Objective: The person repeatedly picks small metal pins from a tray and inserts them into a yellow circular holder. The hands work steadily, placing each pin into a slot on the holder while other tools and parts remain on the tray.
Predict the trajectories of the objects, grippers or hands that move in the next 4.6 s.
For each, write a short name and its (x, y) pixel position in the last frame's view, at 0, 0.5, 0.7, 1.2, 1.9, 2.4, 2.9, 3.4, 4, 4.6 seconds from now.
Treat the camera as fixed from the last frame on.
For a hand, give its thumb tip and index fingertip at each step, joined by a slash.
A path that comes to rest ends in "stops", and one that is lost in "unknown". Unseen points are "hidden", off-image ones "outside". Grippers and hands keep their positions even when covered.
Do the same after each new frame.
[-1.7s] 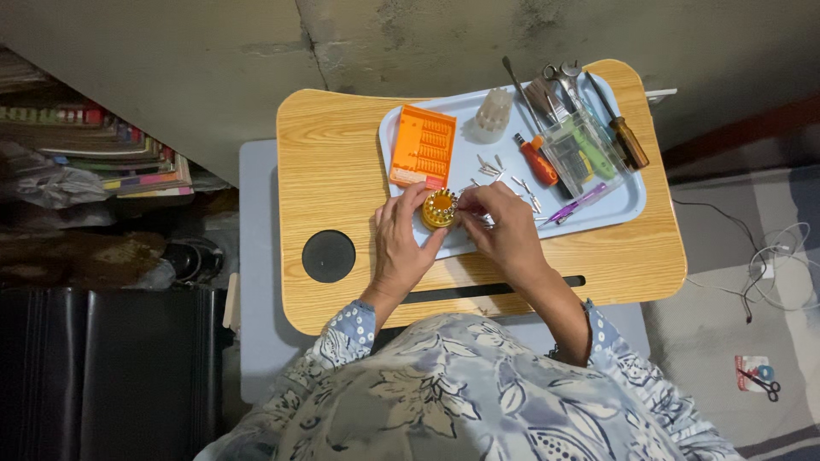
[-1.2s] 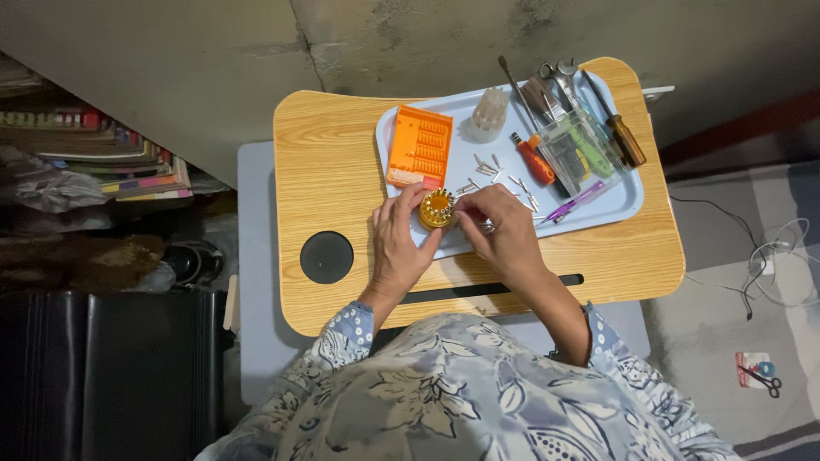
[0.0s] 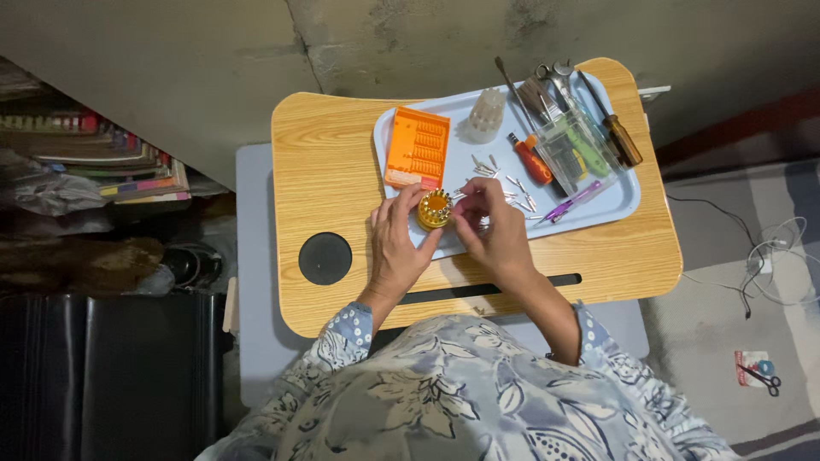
small metal pin: hidden hidden hidden hidden (473, 195) (454, 212) (450, 213) (449, 211) (449, 212) hidden
right hand: (457, 219)/(470, 190) (494, 207)/(495, 201) (476, 209)/(473, 199) (460, 203)/(458, 197) (479, 205)/(475, 192) (461, 214)/(456, 207) (458, 216)/(458, 207) (455, 212)/(456, 207) (454, 218)/(458, 210) (497, 202)/(499, 197)

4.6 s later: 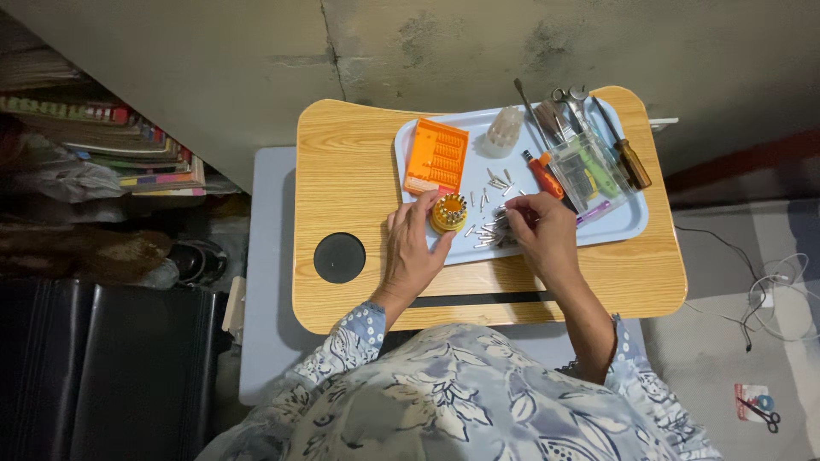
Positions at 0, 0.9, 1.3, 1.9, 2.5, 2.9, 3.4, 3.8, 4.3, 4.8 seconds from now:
right hand: (511, 211)/(513, 207) (489, 209)/(486, 201) (501, 206)/(495, 194) (481, 222)/(477, 215) (473, 222)/(474, 212) (469, 224)/(473, 214) (471, 221)/(475, 217) (468, 222)/(473, 219) (508, 214)/(509, 207) (507, 209)/(508, 205)

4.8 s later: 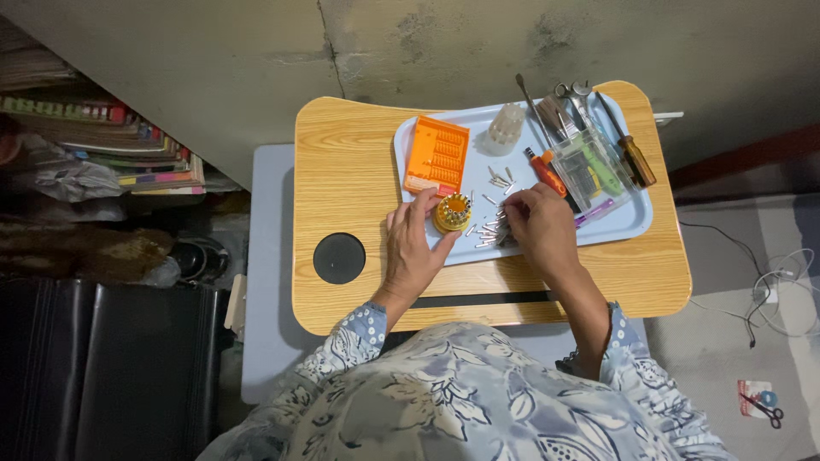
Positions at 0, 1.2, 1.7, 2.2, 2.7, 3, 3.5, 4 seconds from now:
small metal pin: hidden hidden hidden (487, 207) (474, 214) (472, 214) (469, 218) (472, 225)
right hand: (509, 208)/(510, 203) (512, 190)/(511, 183) (494, 194)/(492, 190) (493, 209)/(489, 200) (482, 217)/(478, 211) (479, 218)/(478, 211) (474, 222)/(479, 215) (482, 231)/(479, 219)

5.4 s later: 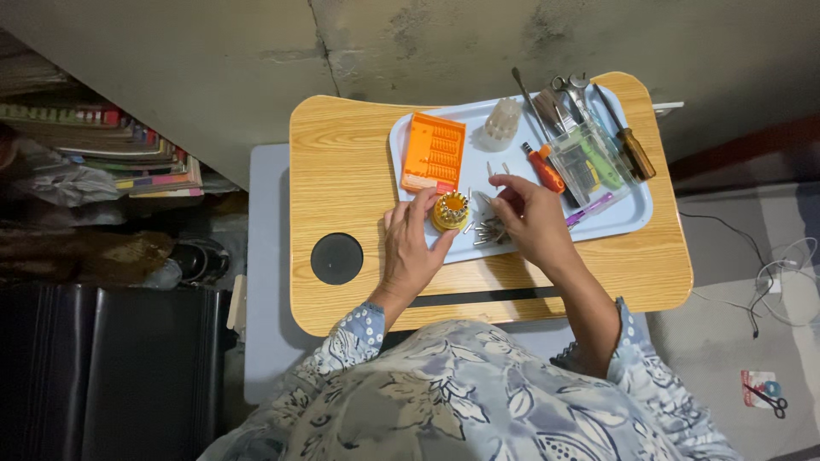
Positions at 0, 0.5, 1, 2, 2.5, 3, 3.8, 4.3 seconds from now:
right hand: (496, 204)/(494, 187) (481, 218)/(477, 215) (478, 212)/(473, 206) (475, 218)/(478, 211) (490, 253)/(490, 244) (504, 186)/(517, 183) (516, 207)/(518, 198) (493, 223)/(486, 217)

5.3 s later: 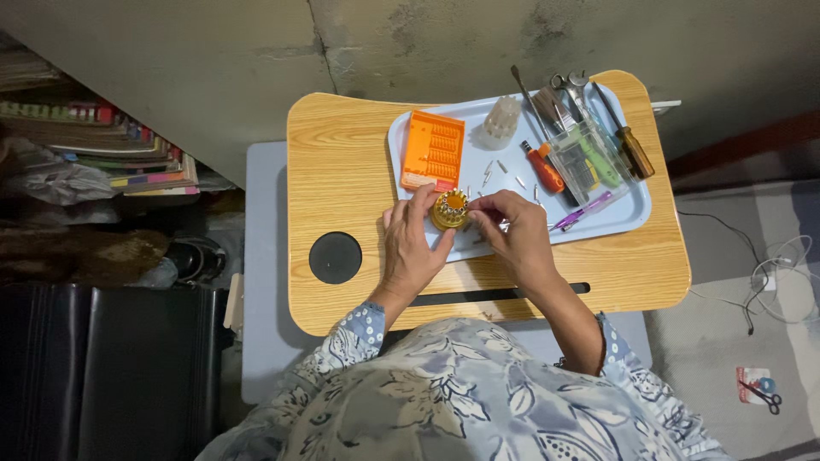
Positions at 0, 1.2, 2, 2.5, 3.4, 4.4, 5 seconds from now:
small metal pin: hidden hidden hidden hidden (490, 220) (472, 214) (467, 220)
right hand: (472, 215)/(473, 206) (474, 215)/(477, 210) (514, 179)/(516, 168) (507, 164)/(511, 167) (498, 219)/(494, 216) (479, 219)/(475, 213) (472, 223)/(475, 217)

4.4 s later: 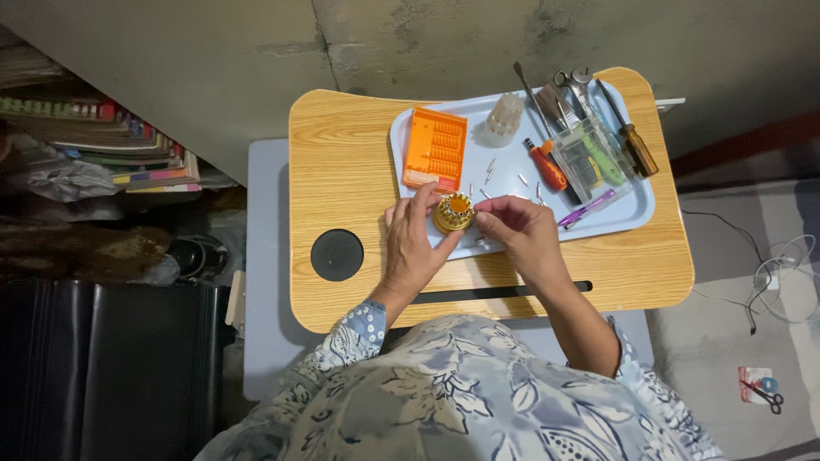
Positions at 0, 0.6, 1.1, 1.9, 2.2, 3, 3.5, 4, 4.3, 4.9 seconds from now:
right hand: (480, 218)/(476, 211) (473, 222)/(476, 216) (494, 230)/(492, 221) (481, 233)/(476, 223) (480, 229)/(481, 222) (487, 218)/(480, 212) (475, 216)/(470, 211) (470, 221)/(473, 215) (513, 215)/(515, 210) (518, 244)/(511, 236)

